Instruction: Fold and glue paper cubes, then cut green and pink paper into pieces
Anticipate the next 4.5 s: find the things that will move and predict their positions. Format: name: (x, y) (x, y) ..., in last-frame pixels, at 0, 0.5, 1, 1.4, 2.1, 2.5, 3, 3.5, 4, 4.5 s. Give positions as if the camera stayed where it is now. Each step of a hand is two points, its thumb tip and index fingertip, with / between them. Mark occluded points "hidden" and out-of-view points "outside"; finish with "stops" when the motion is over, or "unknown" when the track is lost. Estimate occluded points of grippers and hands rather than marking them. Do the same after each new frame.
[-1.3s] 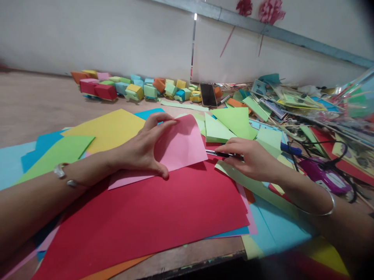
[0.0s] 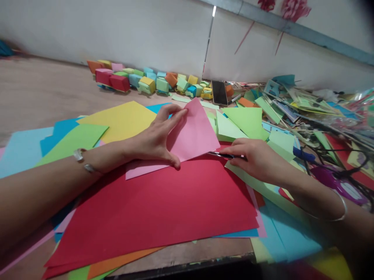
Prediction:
folded pink paper sheet: (187, 140) (186, 140) (188, 135) (187, 142) (182, 148) (182, 148) (181, 149) (178, 146) (180, 145) (181, 144)
metal craft knife: (227, 156) (209, 164) (221, 155) (201, 161) (204, 160) (203, 161) (190, 167) (185, 168) (171, 173) (149, 187)
left hand: (181, 169)/(192, 108) (178, 168)/(190, 109) (179, 168)/(191, 110) (179, 166)/(193, 117) (161, 174)/(180, 153) (160, 176)/(180, 153) (161, 177)/(181, 153) (149, 183)/(183, 153) (144, 185)/(183, 154) (145, 186)/(183, 153)
right hand: (233, 159)/(217, 153) (225, 167)/(212, 165) (232, 156)/(219, 155) (213, 163)/(201, 161) (214, 157)/(204, 159) (216, 157)/(204, 161) (203, 164)/(192, 167) (196, 166)/(188, 168) (184, 170)/(175, 173) (167, 181)/(161, 183)

